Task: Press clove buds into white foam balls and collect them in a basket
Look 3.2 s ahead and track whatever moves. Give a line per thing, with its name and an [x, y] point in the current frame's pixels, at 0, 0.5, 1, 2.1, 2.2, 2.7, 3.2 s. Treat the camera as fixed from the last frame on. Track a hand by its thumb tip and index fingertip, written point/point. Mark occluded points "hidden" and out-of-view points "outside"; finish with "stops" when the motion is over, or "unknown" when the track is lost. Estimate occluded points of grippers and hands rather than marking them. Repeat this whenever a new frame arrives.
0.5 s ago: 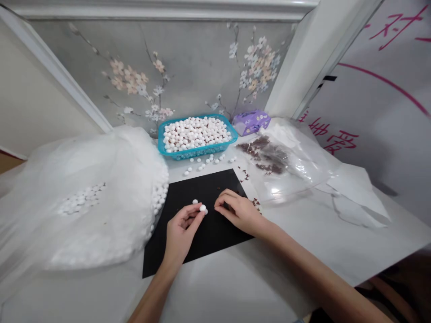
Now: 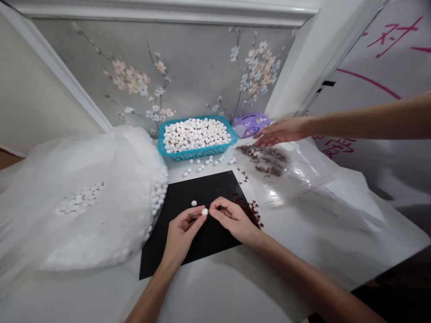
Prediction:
white foam ball: [205, 212] [204, 212] [202, 218] [203, 221] [202, 219] stops
left hand: [206, 216]/[205, 208] [204, 217]/[205, 209] [202, 221]/[205, 214] [204, 223]/[206, 223] [204, 223]/[206, 222] [201, 222]/[203, 219] [201, 223]/[202, 219]
right hand: [212, 209]/[212, 214] [209, 212]/[211, 217] [207, 218]/[210, 221] [205, 219]/[208, 217] [204, 218]/[208, 217] [201, 217]/[207, 217] [200, 218]/[208, 221]

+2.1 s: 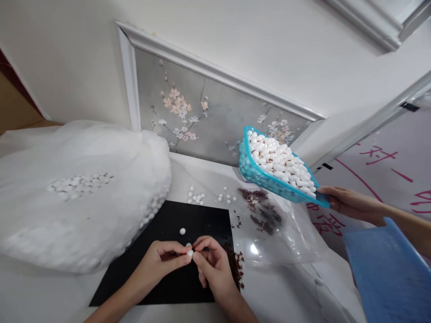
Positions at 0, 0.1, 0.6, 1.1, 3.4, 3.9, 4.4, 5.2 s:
white foam ball: [191, 254] [190, 252] [188, 252] [187, 250] [184, 245] [185, 245] stops
left hand: [191, 258]/[192, 258] [191, 257]/[192, 256] [189, 256]/[191, 252] [188, 257]/[190, 251] [184, 247]/[185, 245] [185, 244]/[189, 242] [187, 248]/[189, 244] [191, 248]/[191, 245]
right hand: [194, 253]/[196, 252] [193, 252]/[196, 252] [192, 249]/[196, 251] [191, 250]/[194, 256] [192, 245]/[191, 253] [194, 244]/[190, 255] [194, 244]/[191, 257] [196, 248]/[195, 258]

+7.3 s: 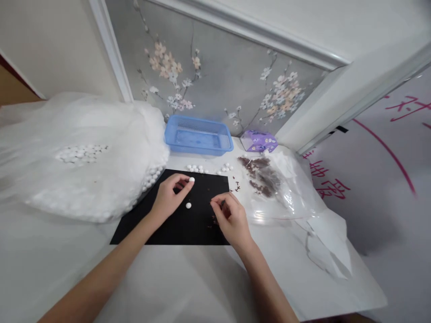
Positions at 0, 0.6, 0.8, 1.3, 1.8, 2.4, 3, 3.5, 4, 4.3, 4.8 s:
white foam ball: [192, 180] [197, 205] [198, 208] [199, 210] [199, 211] [199, 211] [199, 211] [199, 210] [198, 208] stops
left hand: [190, 182]/[190, 183] [194, 200]/[193, 218] [196, 202]/[193, 220] [196, 207]/[195, 222] [197, 209]/[197, 221] [197, 210]/[196, 221] [198, 210]/[196, 222] [197, 207]/[194, 222] [196, 203]/[195, 220] [196, 204]/[197, 220] [196, 208]/[190, 211]
right hand: [215, 203]/[212, 204] [209, 208]/[208, 210] [207, 208]/[206, 211] [205, 209]/[205, 214] [204, 208]/[205, 214] [204, 209]/[205, 213] [203, 210]/[205, 213] [203, 208]/[205, 212] [203, 218]/[199, 212] [200, 224]/[195, 214] [220, 177]/[221, 174]

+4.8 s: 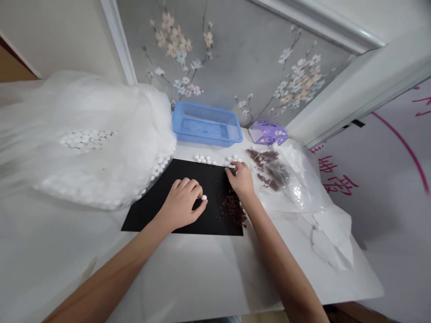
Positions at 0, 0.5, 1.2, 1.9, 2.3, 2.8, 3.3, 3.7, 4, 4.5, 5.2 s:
brown clove bud: hidden hidden hidden [221, 199] [222, 200] [222, 200] hidden hidden hidden [221, 200] [214, 190]
left hand: [205, 198]/[199, 200] [212, 197]/[218, 186] [213, 193]/[212, 190] [218, 199]/[219, 192] [219, 200]/[219, 194] [217, 200]/[219, 196] [218, 201]/[221, 198] [218, 201]/[221, 199] [217, 203]/[220, 199] [217, 200]/[221, 204] [209, 192]/[210, 189]
right hand: [228, 168]/[228, 165] [219, 197]/[217, 194] [223, 216]/[218, 218] [224, 200]/[223, 201] [226, 200]/[223, 201] [226, 199]/[223, 202] [225, 199]/[223, 202] [224, 200]/[224, 202] [223, 201]/[225, 202] [220, 207]/[225, 201] [229, 203]/[231, 195]

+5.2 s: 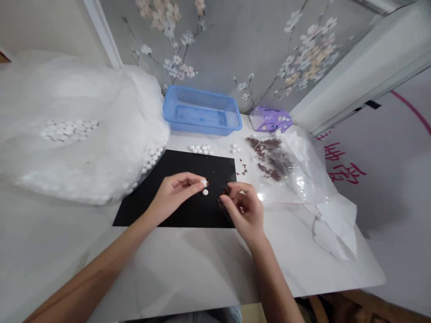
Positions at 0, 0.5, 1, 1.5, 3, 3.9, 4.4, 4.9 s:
white foam ball: [203, 183] [187, 171] [196, 158] stops
white foam ball: hidden hidden hidden [193, 149] [219, 193] [205, 184] [197, 179] [196, 183]
left hand: [202, 186]/[204, 182] [188, 174]/[191, 170] [193, 148]/[196, 145] [196, 153]/[197, 149] [218, 191]/[221, 194] [217, 189]/[221, 193] [199, 182]/[201, 179] [197, 184]/[201, 182]
right hand: [224, 197]/[227, 189] [220, 189]/[217, 185] [215, 189]/[211, 185] [222, 187]/[218, 185] [225, 193]/[221, 191] [221, 195]/[217, 192] [226, 196]/[222, 191] [222, 199]/[216, 200]

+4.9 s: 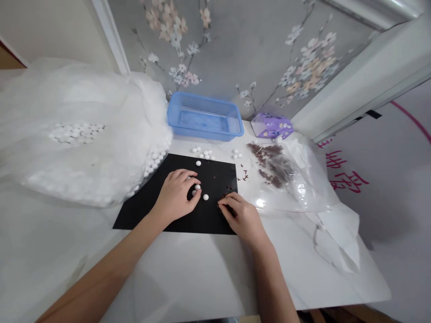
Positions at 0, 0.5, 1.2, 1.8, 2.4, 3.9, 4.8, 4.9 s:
white foam ball: hidden hidden hidden [217, 187] [223, 198] [220, 195] [200, 178] [200, 178]
left hand: [199, 189]/[202, 186] [199, 165]/[202, 160] [199, 161]/[200, 158] [217, 189]/[215, 183] [225, 200]/[224, 196] [220, 197]/[222, 194] [207, 166]/[210, 158] [208, 164]/[212, 156]
right hand: [223, 205]/[217, 205] [221, 203]/[216, 205] [224, 203]/[218, 200] [234, 198]/[230, 196] [234, 199]/[229, 198] [223, 200]/[222, 197] stops

